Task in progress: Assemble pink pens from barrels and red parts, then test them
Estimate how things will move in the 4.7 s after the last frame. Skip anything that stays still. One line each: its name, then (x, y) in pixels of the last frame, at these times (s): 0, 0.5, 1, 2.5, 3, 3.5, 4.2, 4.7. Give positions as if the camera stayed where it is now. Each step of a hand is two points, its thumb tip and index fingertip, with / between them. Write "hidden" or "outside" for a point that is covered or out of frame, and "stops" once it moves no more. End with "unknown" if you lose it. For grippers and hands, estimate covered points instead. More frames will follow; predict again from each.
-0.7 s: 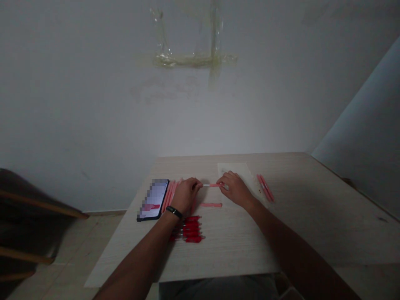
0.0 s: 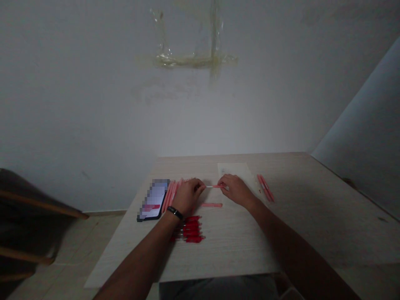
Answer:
pink pen barrel: (212, 205) (212, 205) (213, 200) (208, 187) stops
pink pen tip section with refill: (215, 187) (222, 183) (222, 182) (221, 184) (221, 184) hidden hidden hidden
left hand: (205, 187)/(204, 190) (210, 197)/(210, 192) (209, 202)/(213, 201) (202, 190)/(205, 190) stops

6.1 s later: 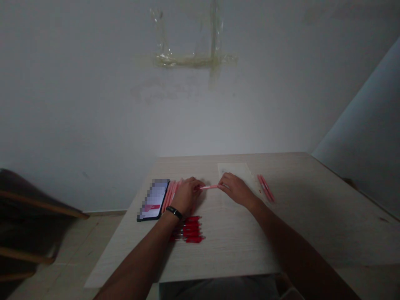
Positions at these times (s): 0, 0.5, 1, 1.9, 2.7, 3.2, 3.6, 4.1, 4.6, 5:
pink pen barrel: (208, 187) (208, 187) (208, 188) (208, 187) (209, 187) (209, 187) (210, 187) (208, 183) (197, 183) (197, 183)
right hand: (218, 187)/(220, 188) (218, 187)/(220, 188) (218, 188)/(220, 187) (218, 188)/(220, 187) (218, 185)/(221, 185) (219, 183)/(221, 184) (219, 183)/(220, 182) (220, 181)/(219, 177) (221, 184)/(217, 181) (218, 187)/(216, 185)

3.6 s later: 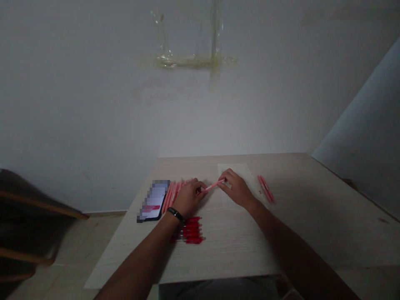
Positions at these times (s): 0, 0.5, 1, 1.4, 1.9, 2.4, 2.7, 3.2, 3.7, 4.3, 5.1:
pink pen barrel: (210, 187) (208, 184) (197, 184) (197, 184) (198, 182) (197, 184) stops
right hand: (219, 184)/(220, 183) (220, 182)/(219, 178) (221, 185)/(218, 182) (219, 188)/(217, 186) (218, 188)/(216, 188) (218, 187)/(215, 186) (217, 188)/(214, 188) (218, 188)/(213, 187) (218, 188)/(215, 190) (218, 190)/(213, 188) (216, 197)/(215, 194)

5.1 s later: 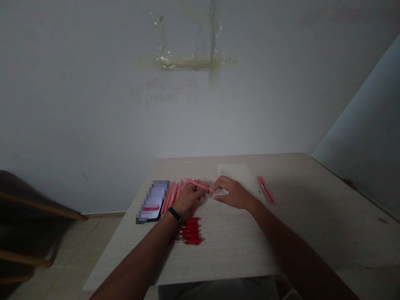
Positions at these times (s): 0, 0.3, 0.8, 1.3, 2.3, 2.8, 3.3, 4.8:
pink pen barrel: (199, 185) (210, 177) (232, 177) (231, 180) (231, 179) (232, 178) (232, 173) (203, 182)
left hand: (210, 190)/(210, 190) (212, 192)/(214, 190) (223, 202)/(225, 197) (225, 207)/(227, 201) (225, 209)/(228, 202) (226, 210)/(228, 201) (225, 204)/(228, 199) (207, 182)/(210, 188)
right hand: (215, 197)/(215, 194) (224, 179)/(225, 180) (233, 172)/(233, 173) (230, 178)/(230, 181) (230, 178)/(231, 183) (231, 176)/(232, 184) (231, 172)/(233, 174) (218, 184)/(216, 180)

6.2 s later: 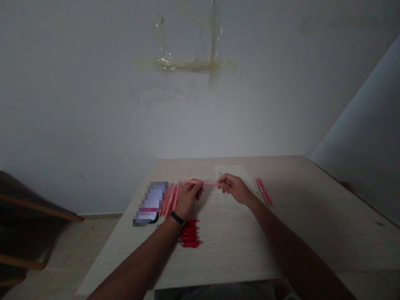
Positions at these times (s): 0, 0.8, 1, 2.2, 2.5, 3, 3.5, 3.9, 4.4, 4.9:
pink pen barrel: (202, 183) (206, 188) (206, 187) (270, 191) stops
left hand: (203, 182)/(202, 189) (212, 190)/(211, 194) (212, 191)/(212, 193) (212, 195)/(213, 193) stops
right hand: (220, 186)/(219, 185) (215, 193)/(214, 193) (217, 193)/(216, 193) (274, 188)/(274, 191) (271, 189)/(270, 191) (271, 189)/(270, 190) (270, 187)/(270, 190) (261, 191)/(267, 185) (264, 196)/(266, 186) (264, 194)/(266, 186)

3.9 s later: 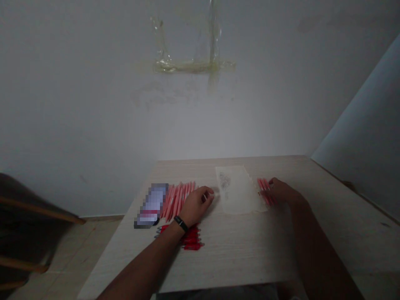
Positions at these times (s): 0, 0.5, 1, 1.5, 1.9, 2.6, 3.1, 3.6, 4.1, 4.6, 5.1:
pink pen: hidden hidden hidden hidden hidden hidden (199, 193) (205, 196) (214, 195) (211, 195) (199, 185)
left hand: (213, 197)/(213, 195) (213, 197)/(213, 195) (213, 197)/(213, 195) (213, 199)/(213, 198) (205, 199)/(205, 197) (198, 192)/(194, 192) (200, 198)/(194, 201) (205, 198)/(200, 202) (209, 199)/(209, 196) (207, 197)/(208, 196) (203, 188)/(203, 189)
right hand: (262, 192)/(268, 186) (266, 196)/(267, 186) (266, 194)/(267, 187) (259, 182)/(260, 183) (240, 202)/(239, 203) (218, 195)/(217, 197) (219, 199)/(218, 201) (219, 198)/(219, 200) (222, 195)/(220, 188) (220, 195)/(220, 195) (220, 190)/(219, 188)

